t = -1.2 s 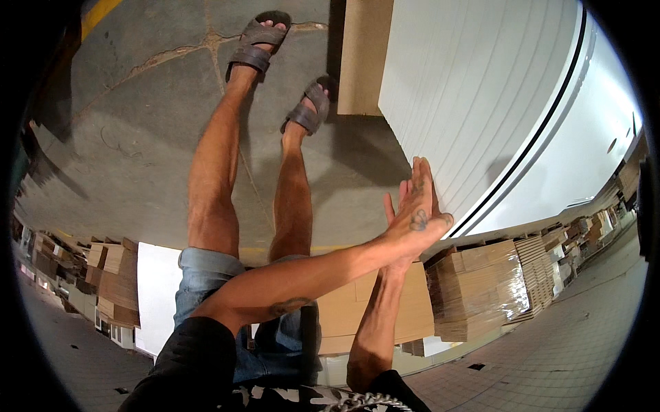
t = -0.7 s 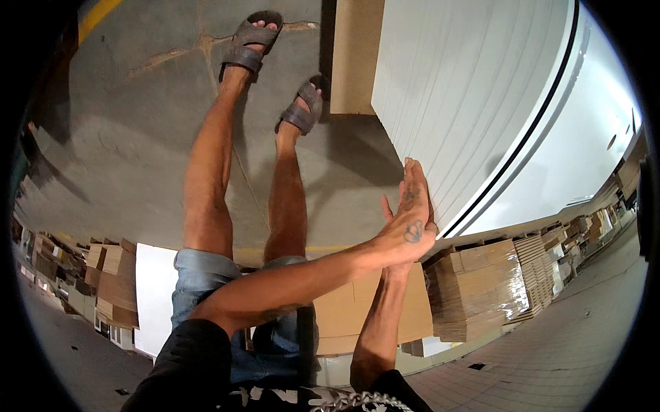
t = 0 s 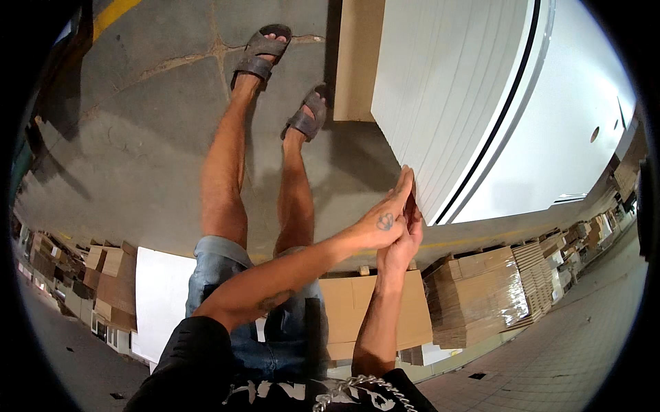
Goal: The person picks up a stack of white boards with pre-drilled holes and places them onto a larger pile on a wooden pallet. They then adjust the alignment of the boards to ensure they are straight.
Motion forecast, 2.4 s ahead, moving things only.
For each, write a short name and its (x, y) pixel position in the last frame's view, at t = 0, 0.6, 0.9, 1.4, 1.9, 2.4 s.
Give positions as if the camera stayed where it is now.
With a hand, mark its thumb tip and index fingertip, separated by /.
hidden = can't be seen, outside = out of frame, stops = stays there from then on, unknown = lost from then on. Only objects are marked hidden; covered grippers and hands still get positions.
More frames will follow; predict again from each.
stack of white boards with drilled holes: (487, 124) (502, 120) (505, 123) (502, 124) (496, 119) (496, 67)
left hand: (399, 215)/(408, 166) (419, 226)/(412, 178) (418, 225)/(411, 175) (417, 229)/(410, 181) (410, 226)/(405, 181) (163, 250)/(173, 241)
right hand: (399, 213)/(407, 192) (419, 212)/(417, 186) (419, 210)/(416, 182) (426, 215)/(417, 185) (415, 212)/(418, 188) (344, 269)/(341, 266)

